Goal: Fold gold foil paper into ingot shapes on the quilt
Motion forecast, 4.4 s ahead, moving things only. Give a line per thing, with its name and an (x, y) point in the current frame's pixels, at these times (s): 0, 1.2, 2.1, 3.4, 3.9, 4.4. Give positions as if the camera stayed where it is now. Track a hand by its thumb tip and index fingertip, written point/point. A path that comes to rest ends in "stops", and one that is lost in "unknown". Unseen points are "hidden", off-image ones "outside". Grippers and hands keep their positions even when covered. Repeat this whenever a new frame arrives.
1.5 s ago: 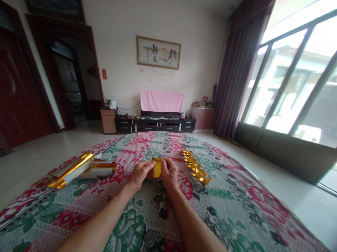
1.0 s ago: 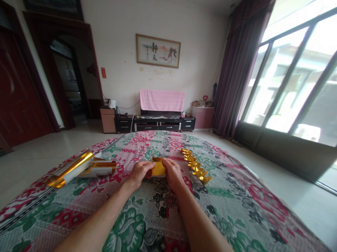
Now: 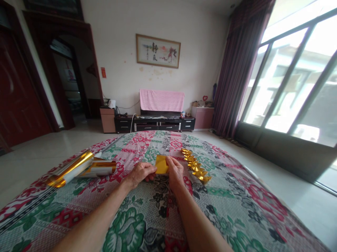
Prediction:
gold foil paper sheet: (162, 165) (154, 173) (157, 163) stops
left hand: (158, 167)/(156, 174) (153, 164)/(155, 164) (149, 167)/(156, 158) (152, 165)/(155, 163) (152, 162)/(153, 162) (154, 167)/(156, 164)
right hand: (168, 157)/(164, 158) (157, 162)/(154, 163) (165, 160)/(164, 156) (159, 163)/(156, 163) stops

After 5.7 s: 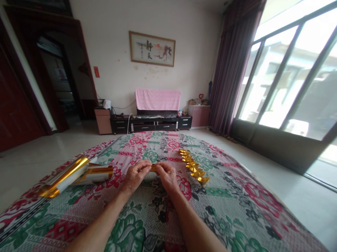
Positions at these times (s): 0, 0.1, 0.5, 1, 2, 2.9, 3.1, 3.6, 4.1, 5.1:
left hand: (150, 167)/(152, 166) (150, 167)/(152, 166) (151, 166)/(152, 162) (150, 165)/(150, 159) (151, 166)/(152, 162) (148, 163)/(149, 160) (149, 164)/(149, 160) (147, 161)/(148, 157) (147, 164)/(147, 157) (147, 162)/(149, 161)

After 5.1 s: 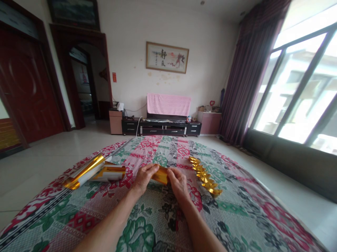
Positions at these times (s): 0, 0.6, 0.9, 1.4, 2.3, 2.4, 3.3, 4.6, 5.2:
gold foil paper sheet: (161, 176) (164, 173) (165, 172) (165, 167) (163, 168) (163, 168) (165, 169) stops
right hand: (168, 170)/(165, 171) (171, 168)/(169, 168) (171, 168)/(169, 167) (179, 164)/(176, 162) (169, 171)/(166, 167) (170, 170)/(167, 167) (172, 169)/(171, 165) stops

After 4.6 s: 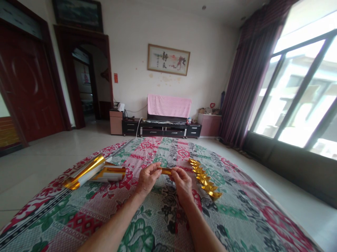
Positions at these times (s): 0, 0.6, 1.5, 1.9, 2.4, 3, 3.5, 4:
gold foil paper sheet: (166, 172) (166, 172) (164, 180) stops
left hand: (161, 169)/(161, 164) (161, 170)/(161, 164) (161, 178)/(164, 177) (159, 180)/(164, 179) (160, 180)/(163, 182) (160, 180)/(162, 181) (164, 181)/(162, 180) (158, 182)/(161, 180)
right hand: (173, 171)/(172, 170) (173, 171)/(172, 169) (172, 177)/(169, 177) (171, 178)/(169, 177) (169, 177)/(167, 180) (172, 179)/(167, 180) stops

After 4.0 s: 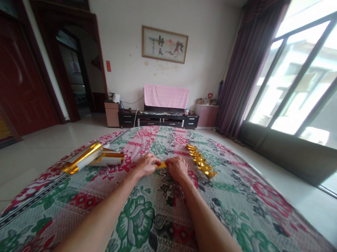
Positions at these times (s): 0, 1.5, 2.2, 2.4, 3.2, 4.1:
gold foil paper sheet: (162, 165) (162, 160) (163, 155) (161, 154) (166, 155) (167, 156)
left hand: (156, 165)/(160, 164) (158, 155)/(161, 155) (161, 161)/(166, 156) (160, 161)/(166, 152) (159, 158)/(164, 152) (162, 161)/(165, 159)
right hand: (170, 162)/(165, 164) (172, 161)/(167, 159) (174, 155)/(172, 149) (169, 156)/(171, 148) (172, 156)/(173, 149) (168, 158)/(169, 151)

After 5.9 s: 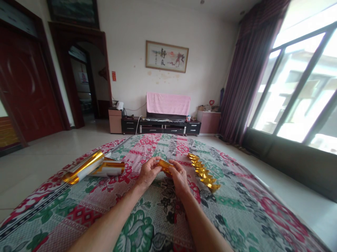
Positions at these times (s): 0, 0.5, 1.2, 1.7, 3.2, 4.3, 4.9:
left hand: (163, 166)/(161, 159) (162, 166)/(160, 158) (162, 165)/(159, 157) (162, 165)/(160, 158) (161, 166)/(160, 160) (163, 167)/(161, 157) (164, 167)/(164, 167)

